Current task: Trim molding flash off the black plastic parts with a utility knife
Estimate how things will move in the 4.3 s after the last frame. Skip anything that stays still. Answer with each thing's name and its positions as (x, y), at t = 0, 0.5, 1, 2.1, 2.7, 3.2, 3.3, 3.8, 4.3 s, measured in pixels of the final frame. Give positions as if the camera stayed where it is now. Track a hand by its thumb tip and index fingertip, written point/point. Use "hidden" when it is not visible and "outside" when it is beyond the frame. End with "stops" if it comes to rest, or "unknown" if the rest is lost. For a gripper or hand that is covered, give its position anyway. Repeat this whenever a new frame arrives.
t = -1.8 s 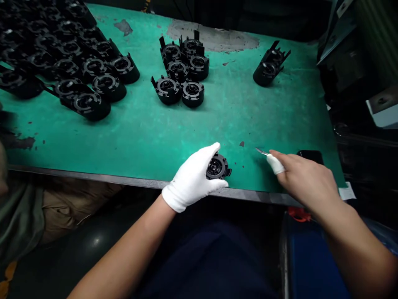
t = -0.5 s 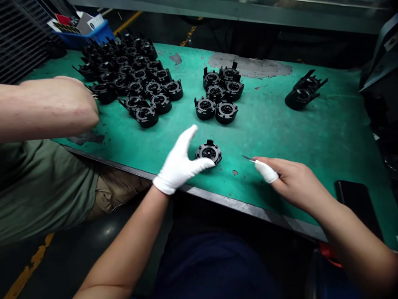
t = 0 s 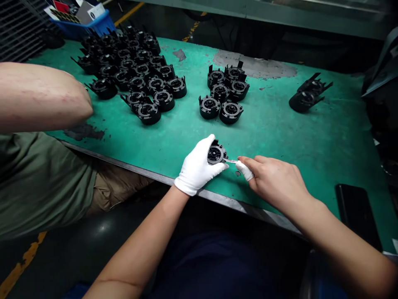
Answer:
black round plastic part: (216, 154) (230, 192) (238, 193) stops
slim utility knife: (238, 164) (268, 191) (269, 200) (253, 203) (252, 204) (252, 204) (252, 204) (255, 204) (268, 203)
left hand: (226, 165)/(214, 135) (241, 204)/(233, 169) (243, 191)/(238, 175) (256, 219)/(244, 175) (255, 223)/(242, 176) (255, 223)/(243, 177) (256, 223)/(243, 176) (256, 223)/(243, 177) (252, 222)/(249, 175)
right hand: (248, 170)/(239, 159) (283, 203)/(267, 186) (279, 214)/(266, 200) (269, 219)/(255, 200) (266, 219)/(254, 200) (269, 220)/(254, 200) (272, 224)/(255, 200) (267, 216)/(254, 202) (274, 217)/(263, 201)

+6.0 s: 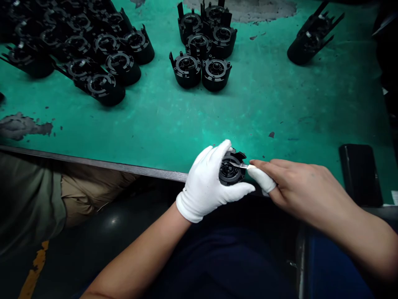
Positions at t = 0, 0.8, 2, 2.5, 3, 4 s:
black round plastic part: (231, 169) (232, 168) (232, 169) (232, 169) (232, 169) (231, 177)
slim utility knife: (248, 167) (244, 182) (253, 166) (253, 163) (257, 176) (256, 162)
left hand: (256, 191)/(233, 143) (254, 189)/(233, 142) (253, 192)/(231, 149) (255, 191)/(233, 150) (255, 191)/(233, 150) (241, 212)/(223, 178)
right hand: (270, 178)/(253, 166) (256, 196)/(247, 196) (277, 175)/(254, 164) (276, 171)/(253, 161) (279, 183)/(257, 175) (252, 173)/(245, 161)

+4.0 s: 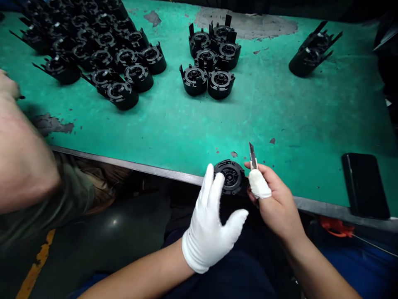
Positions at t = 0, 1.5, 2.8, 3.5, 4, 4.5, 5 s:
black round plastic part: (230, 178) (234, 174) (235, 170) (235, 172) (237, 171) (240, 170) (234, 166)
slim utility knife: (254, 165) (256, 182) (250, 190) (254, 176) (255, 168) (262, 180) (261, 179)
left hand: (239, 213)/(222, 178) (256, 199)/(232, 164) (256, 195)/(233, 153) (257, 193)/(234, 157) (257, 189)/(236, 162) (261, 187)/(238, 164) (247, 193)/(244, 150)
right hand: (251, 175)/(244, 164) (257, 197)/(244, 180) (266, 204)/(250, 188) (265, 187)/(257, 173) (264, 175)/(257, 164) (271, 192)/(265, 179) (276, 186)/(261, 176)

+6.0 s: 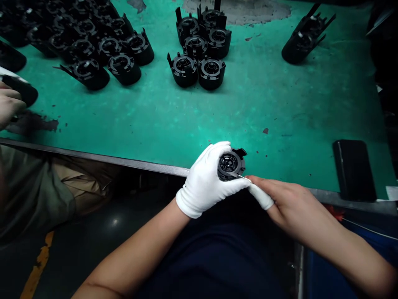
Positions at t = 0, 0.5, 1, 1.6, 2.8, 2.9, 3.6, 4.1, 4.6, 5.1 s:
black round plastic part: (230, 164) (230, 165) (210, 153) (216, 156) (219, 158) (220, 156) (223, 156) (213, 157) stops
slim utility knife: (247, 180) (247, 179) (244, 168) (240, 156) (246, 170) (244, 170) (241, 166) (231, 184) (223, 202) (277, 172)
left hand: (251, 187)/(234, 152) (251, 186)/(235, 153) (212, 154)/(205, 119) (226, 168)/(217, 131) (228, 170)/(221, 133) (227, 169)/(224, 132) (229, 170)/(235, 135) (229, 170)/(208, 136) (228, 170)/(204, 136) (204, 167)/(207, 134)

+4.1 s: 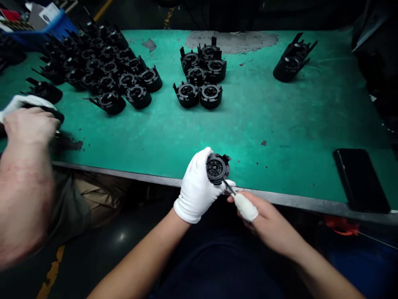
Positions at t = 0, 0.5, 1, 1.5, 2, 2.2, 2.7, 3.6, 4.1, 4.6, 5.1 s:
black round plastic part: (216, 169) (217, 168) (215, 170) (213, 164) (215, 162) (215, 164) (214, 161) (225, 187) (225, 188) (227, 203) (215, 197)
slim utility knife: (234, 194) (227, 212) (276, 182) (239, 170) (239, 170) (254, 152) (249, 158) (235, 202) (232, 197) (248, 198) (230, 205)
left hand: (232, 181)/(212, 150) (232, 180)/(208, 150) (209, 178)/(210, 149) (230, 173)/(206, 144) (227, 170)/(208, 143) (227, 169)/(208, 144) (227, 170)/(205, 141) (228, 194)/(223, 178) (230, 198)/(223, 177) (223, 214)/(216, 175) (219, 198)/(220, 177)
right hand: (241, 195)/(230, 198) (218, 206)/(213, 213) (277, 178)/(264, 174) (248, 174)/(236, 167) (254, 169)/(242, 160) (262, 160)/(252, 150) (251, 169)/(243, 154) (241, 206)/(226, 207) (237, 197)/(236, 215) (239, 205)/(231, 190) (236, 207)/(219, 206)

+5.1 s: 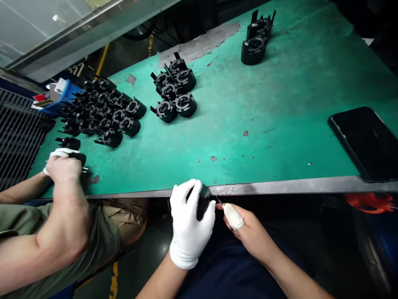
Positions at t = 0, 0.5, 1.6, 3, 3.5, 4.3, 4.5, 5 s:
black round plastic part: (201, 202) (202, 202) (202, 203) (171, 154) (164, 107) (169, 114) stops
black round plastic part: (253, 51) (253, 51) (253, 51) (253, 51) (253, 51) (215, 131) (219, 166) (222, 167)
slim utility knife: (223, 206) (216, 200) (217, 200) hidden hidden (214, 127) (258, 154) (254, 143)
left hand: (208, 202)/(201, 182) (209, 204)/(203, 185) (209, 202)/(206, 186) (177, 157)/(160, 135) (169, 101)/(145, 79) (206, 157)/(178, 132) (222, 178)/(202, 141) (224, 184)/(205, 147)
right hand: (226, 207)/(215, 208) (219, 204)/(208, 202) (220, 200)/(215, 211) unknown

